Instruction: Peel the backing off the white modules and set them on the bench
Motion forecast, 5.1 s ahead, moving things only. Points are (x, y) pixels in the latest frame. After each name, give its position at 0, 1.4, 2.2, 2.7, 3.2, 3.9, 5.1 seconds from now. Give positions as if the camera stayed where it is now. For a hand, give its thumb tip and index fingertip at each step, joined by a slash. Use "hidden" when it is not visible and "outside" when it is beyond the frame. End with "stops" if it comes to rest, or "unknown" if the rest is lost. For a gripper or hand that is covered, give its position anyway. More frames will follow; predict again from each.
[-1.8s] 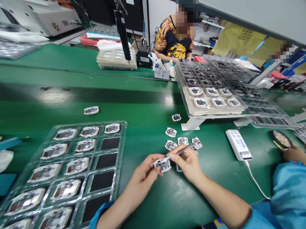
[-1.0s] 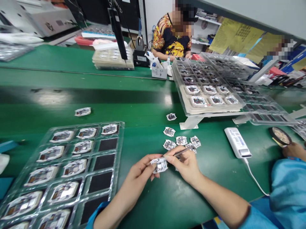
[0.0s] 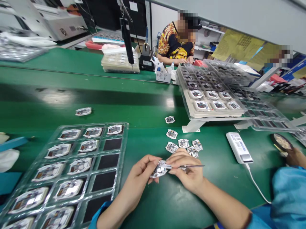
metal tweezers: (186, 166) (182, 158) (183, 159) (184, 161) (184, 155) (186, 156) (177, 169)
white electronic module: (160, 169) (159, 169) (164, 166) (168, 166) (154, 125) (121, 109) (121, 109)
white electronic module: (170, 120) (170, 120) (170, 120) (170, 120) (170, 120) (161, 117) (159, 169)
left hand: (162, 159)/(162, 164) (164, 161)/(164, 168) (163, 162)/(164, 163) (164, 164)/(164, 162) (150, 130)/(149, 126) (159, 123)/(154, 118) (167, 172)/(165, 165)
right hand: (170, 170)/(170, 169) (170, 163)/(170, 162) (170, 161)/(170, 162) (170, 163)/(170, 164) (174, 158)/(175, 156) (175, 158)/(176, 157) (162, 172)/(161, 175)

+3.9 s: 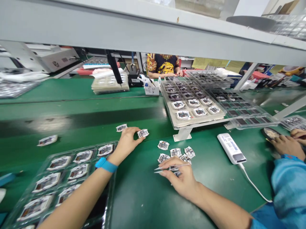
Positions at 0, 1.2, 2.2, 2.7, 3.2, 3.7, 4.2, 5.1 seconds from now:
metal tweezers: (171, 167) (163, 183) (167, 164) (166, 166) (167, 165) (168, 165) (168, 166) (166, 170)
white electronic module: (143, 133) (132, 188) (137, 180) (138, 180) (139, 179) (140, 179) (140, 178) (142, 180)
left hand: (148, 137)/(143, 132) (156, 187)/(154, 180) (152, 179)/(154, 171) (154, 180)/(155, 174) (156, 184)/(155, 175) (155, 186)/(156, 175) (153, 178)/(154, 172) (151, 175)/(156, 173)
right hand: (161, 172)/(161, 170) (148, 189)/(147, 191) (158, 168)/(161, 170) (157, 169)/(160, 169) (157, 169)/(160, 169) (158, 168)/(160, 169) (157, 170)/(159, 171) (156, 174)/(157, 173)

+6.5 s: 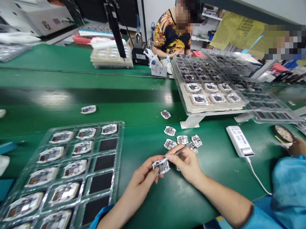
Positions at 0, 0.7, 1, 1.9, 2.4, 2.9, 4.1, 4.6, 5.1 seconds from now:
metal tweezers: (179, 151) (178, 153) (178, 154) (183, 157) (181, 155) (181, 162) (178, 160) stops
white electronic module: (161, 166) (161, 166) (160, 166) (160, 166) (160, 165) (158, 168) (158, 172) (157, 172) (157, 169)
left hand: (160, 167)/(164, 159) (160, 166)/(164, 159) (160, 167)/(164, 157) (159, 159)/(162, 160) (157, 157)/(161, 161) (159, 159)/(160, 163) (162, 162)/(162, 171) (160, 162)/(160, 169) (161, 165)/(161, 166)
right hand: (167, 155)/(169, 156) (167, 157)/(169, 157) (167, 157)/(169, 158) (167, 159)/(167, 159) (166, 158)/(167, 156) (164, 168)/(165, 167) (164, 166)/(165, 167) (164, 166)/(165, 167) (165, 164)/(166, 165)

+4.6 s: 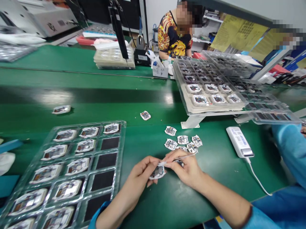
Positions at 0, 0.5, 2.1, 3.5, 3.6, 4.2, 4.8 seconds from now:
metal tweezers: (179, 158) (180, 158) (185, 155) (184, 152) (184, 153) (184, 155) (179, 176)
white electronic module: (157, 171) (157, 169) (145, 116) stops
white electronic module: (145, 115) (145, 115) hidden (155, 164) (154, 165) (154, 167) (149, 169)
right hand: (165, 164)/(166, 165) (166, 162)/(167, 163) (174, 157)/(174, 155) (172, 155)/(174, 153) (171, 156)/(173, 153) (171, 156)/(173, 156) (162, 177)/(158, 179)

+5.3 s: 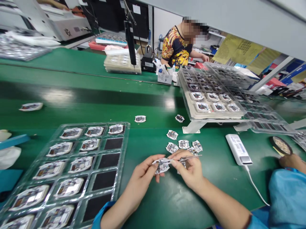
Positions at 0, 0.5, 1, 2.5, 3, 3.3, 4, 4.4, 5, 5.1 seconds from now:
left hand: (161, 161)/(165, 158) (164, 159)/(165, 158) (168, 165)/(167, 159) (165, 169)/(167, 160) (165, 162)/(165, 158) (165, 161)/(164, 159) (163, 160)/(166, 160) (165, 165)/(168, 161) (166, 169)/(168, 161) (166, 169)/(169, 161)
right hand: (172, 162)/(172, 161) (175, 154)/(175, 155) (172, 156)/(173, 157) stops

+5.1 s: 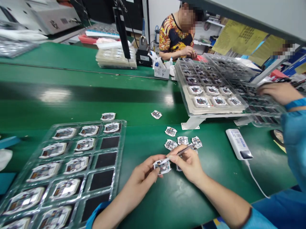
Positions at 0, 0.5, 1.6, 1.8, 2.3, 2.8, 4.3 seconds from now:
metal tweezers: (181, 152) (180, 151) (184, 165) (183, 159) stops
left hand: (164, 168)/(167, 159) (160, 158)/(164, 157) (160, 159)/(162, 164) stops
right hand: (168, 156)/(170, 156) (171, 154)/(171, 152) (168, 167)/(166, 169) (170, 162)/(169, 163) (168, 161)/(168, 161) (167, 162)/(168, 163) (170, 162)/(169, 161)

